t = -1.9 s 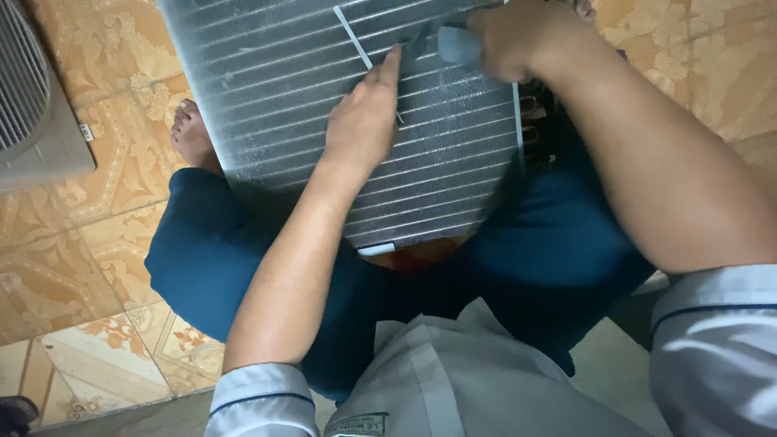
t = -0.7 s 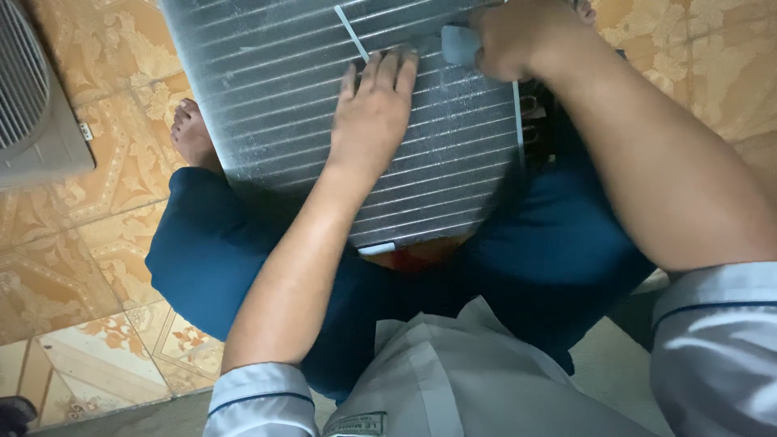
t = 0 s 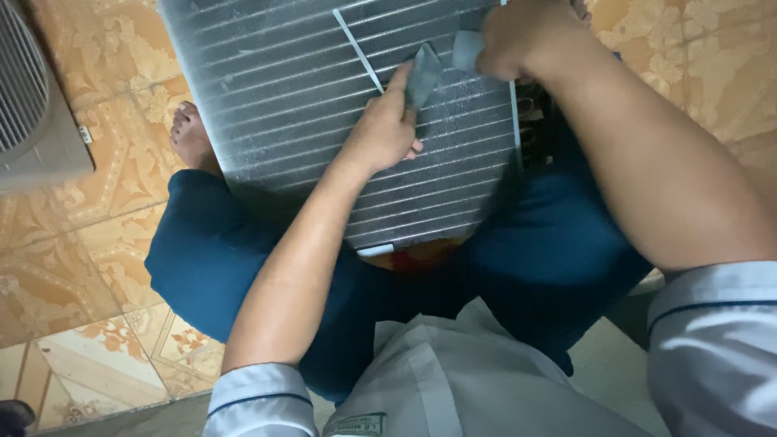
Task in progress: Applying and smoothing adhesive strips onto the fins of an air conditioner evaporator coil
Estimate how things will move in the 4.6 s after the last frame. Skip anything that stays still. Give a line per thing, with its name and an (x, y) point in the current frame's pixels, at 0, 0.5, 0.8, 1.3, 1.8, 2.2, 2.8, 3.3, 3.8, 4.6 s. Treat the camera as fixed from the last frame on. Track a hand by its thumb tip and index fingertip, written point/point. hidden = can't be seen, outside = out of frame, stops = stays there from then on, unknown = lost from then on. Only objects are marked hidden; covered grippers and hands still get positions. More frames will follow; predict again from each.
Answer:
gray angular scraper blade: (422, 75) (427, 79) (427, 77) (428, 82) (427, 85) (427, 87) (420, 79) (425, 86) (426, 87) (429, 98)
gray flat putty knife: (467, 51) (465, 58) (464, 53) (461, 58) (460, 59) (457, 60) (460, 58) (459, 62) (458, 63) (460, 73)
left hand: (408, 109)/(411, 63) (408, 129)/(415, 76) (413, 123)/(420, 72) (411, 129)/(417, 81) (415, 128)/(418, 80) (415, 131)/(421, 79) (411, 128)/(414, 71) (414, 128)/(418, 79) (419, 137)/(416, 80) (420, 149)/(420, 89)
right hand: (497, 59)/(518, 69) (499, 69)/(515, 78) (494, 62)/(511, 67) (495, 69)/(509, 76) (502, 74)/(508, 81) (495, 77)/(502, 83) (493, 70)/(512, 81) (487, 74)/(510, 81) (500, 78)/(511, 86) (495, 83)/(513, 95)

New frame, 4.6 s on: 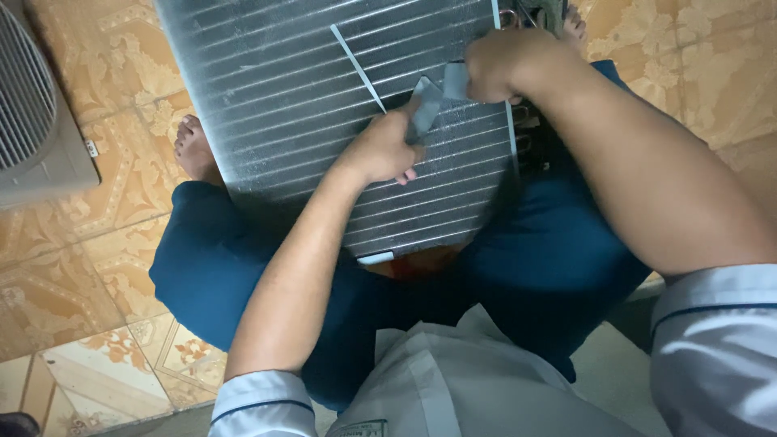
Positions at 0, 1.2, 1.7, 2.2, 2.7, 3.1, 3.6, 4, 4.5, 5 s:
gray angular scraper blade: (425, 106) (427, 121) (429, 128) (430, 133) (432, 135) (434, 138) (432, 138) (429, 124) stops
gray flat putty knife: (455, 80) (456, 97) (458, 106) (459, 112) (458, 116) (458, 118) (462, 110) (462, 105) (460, 96) (458, 96)
left hand: (417, 155)/(416, 97) (414, 165)/(420, 120) (406, 171)/(424, 129) (412, 173)/(428, 135) (409, 175)/(426, 137) (409, 177)/(427, 143) (412, 174)/(422, 137) (409, 165)/(419, 119) (412, 161)/(422, 113) (415, 160)/(421, 110)
right hand: (491, 89)/(509, 101) (494, 103)/(507, 114) (496, 105)/(507, 119) (495, 110)/(502, 114) (493, 115)/(501, 117) (501, 115)/(499, 118) (504, 107)/(503, 115) (504, 98)/(501, 108) (506, 98)/(503, 105) (495, 101)/(490, 95)

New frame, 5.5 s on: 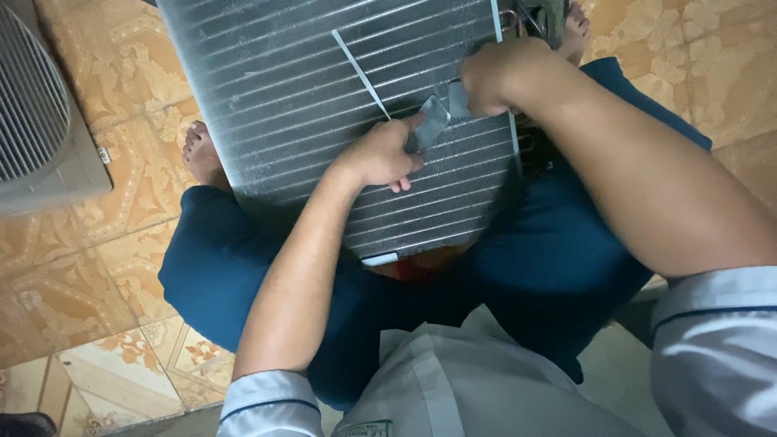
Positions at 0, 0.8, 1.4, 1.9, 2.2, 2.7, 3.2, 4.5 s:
gray angular scraper blade: (430, 123) (430, 119) (429, 121) (428, 121) (429, 126) (431, 124) (430, 125) (389, 90)
gray flat putty knife: (458, 98) (459, 101) (456, 101) (443, 93) (446, 98) stops
left hand: (415, 164)/(424, 118) (413, 162)/(421, 113) (414, 163)/(423, 115) (415, 162)/(427, 114) (414, 167)/(423, 121) (417, 163)/(426, 115) (415, 164)/(423, 119) (369, 143)/(384, 80)
right hand: (505, 99)/(507, 113) (502, 99)/(495, 96) (507, 102)/(495, 105) (480, 113)/(484, 116) (486, 115)/(485, 115) (492, 113)/(491, 111) (492, 113)/(488, 109) (498, 112)/(497, 114)

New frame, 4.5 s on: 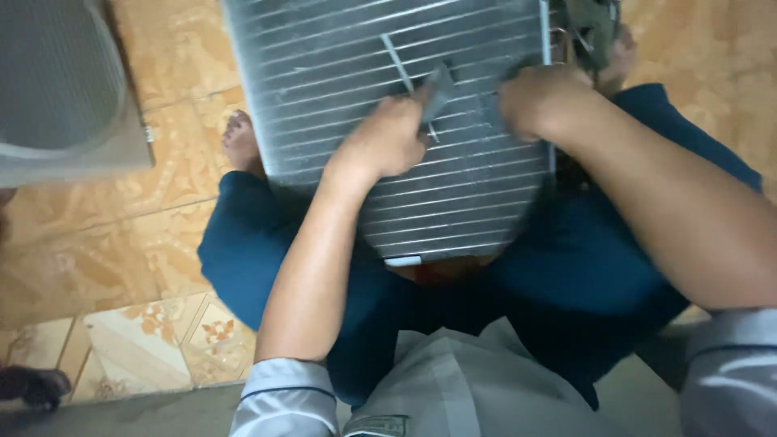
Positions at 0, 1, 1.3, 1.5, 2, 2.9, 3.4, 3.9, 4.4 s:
gray angular scraper blade: (437, 92) (475, 114) stops
gray flat putty knife: (493, 108) (506, 100) (506, 102) (504, 102) stops
left hand: (411, 142)/(432, 82) (446, 149)/(466, 106) (452, 153)/(471, 117) (452, 154)/(478, 115) (453, 155)/(469, 121) (453, 154)/(473, 118) (455, 155)/(475, 113) (452, 154)/(474, 110) (451, 152)/(471, 108)
right hand: (540, 125)/(538, 127) (555, 111)/(546, 112) (551, 114)/(543, 115) (550, 115)/(540, 110) (551, 119)/(539, 116) (536, 111)/(536, 118) (544, 112)/(538, 119) (540, 108)/(534, 108) (544, 112)/(535, 113)

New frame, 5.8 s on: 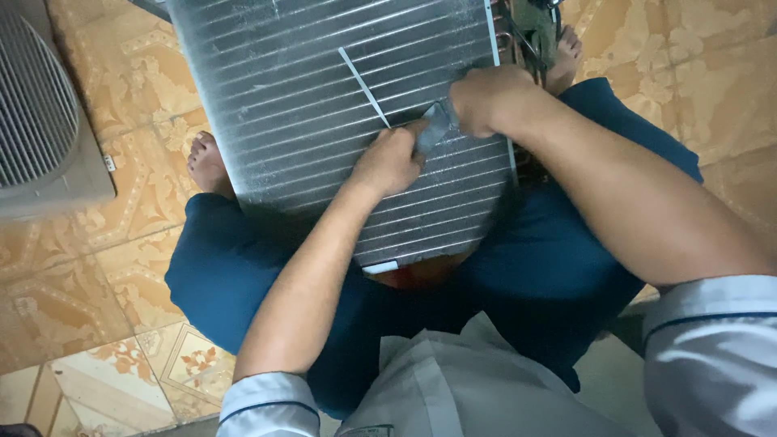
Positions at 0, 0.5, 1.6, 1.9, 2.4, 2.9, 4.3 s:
gray angular scraper blade: (432, 126) (419, 109) (423, 112) (425, 116) (428, 125) stops
gray flat putty knife: (449, 108) (451, 97) (454, 92) (453, 95) (456, 106) stops
left hand: (413, 157)/(426, 124) (403, 154)/(409, 105) (406, 146)/(404, 103) (407, 145)/(409, 105) (409, 151)/(415, 116) stops
right hand: (485, 120)/(488, 132) (490, 113)/(490, 111) (498, 107)/(491, 97) (498, 107)/(495, 106) (500, 111)/(494, 112) (503, 117)/(497, 116) (499, 111)/(496, 120)

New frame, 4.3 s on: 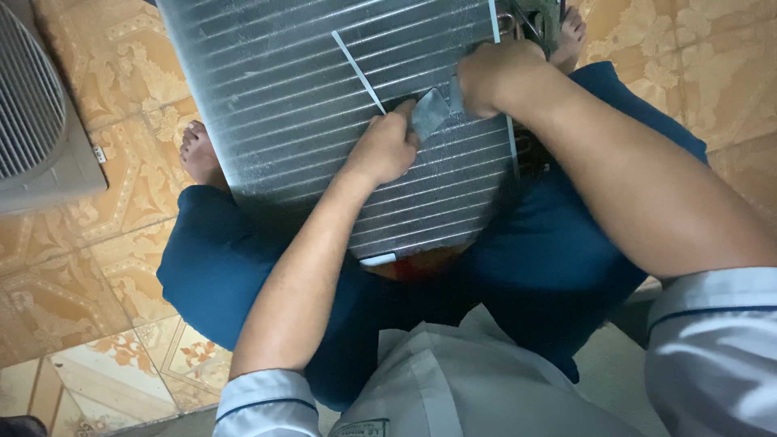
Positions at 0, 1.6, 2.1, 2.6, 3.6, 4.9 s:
gray angular scraper blade: (427, 114) hidden (33, 119) (428, 119) stops
right hand: (502, 96)/(499, 106) (492, 97)/(487, 94) (497, 98)/(493, 100) (507, 102)/(500, 101) stops

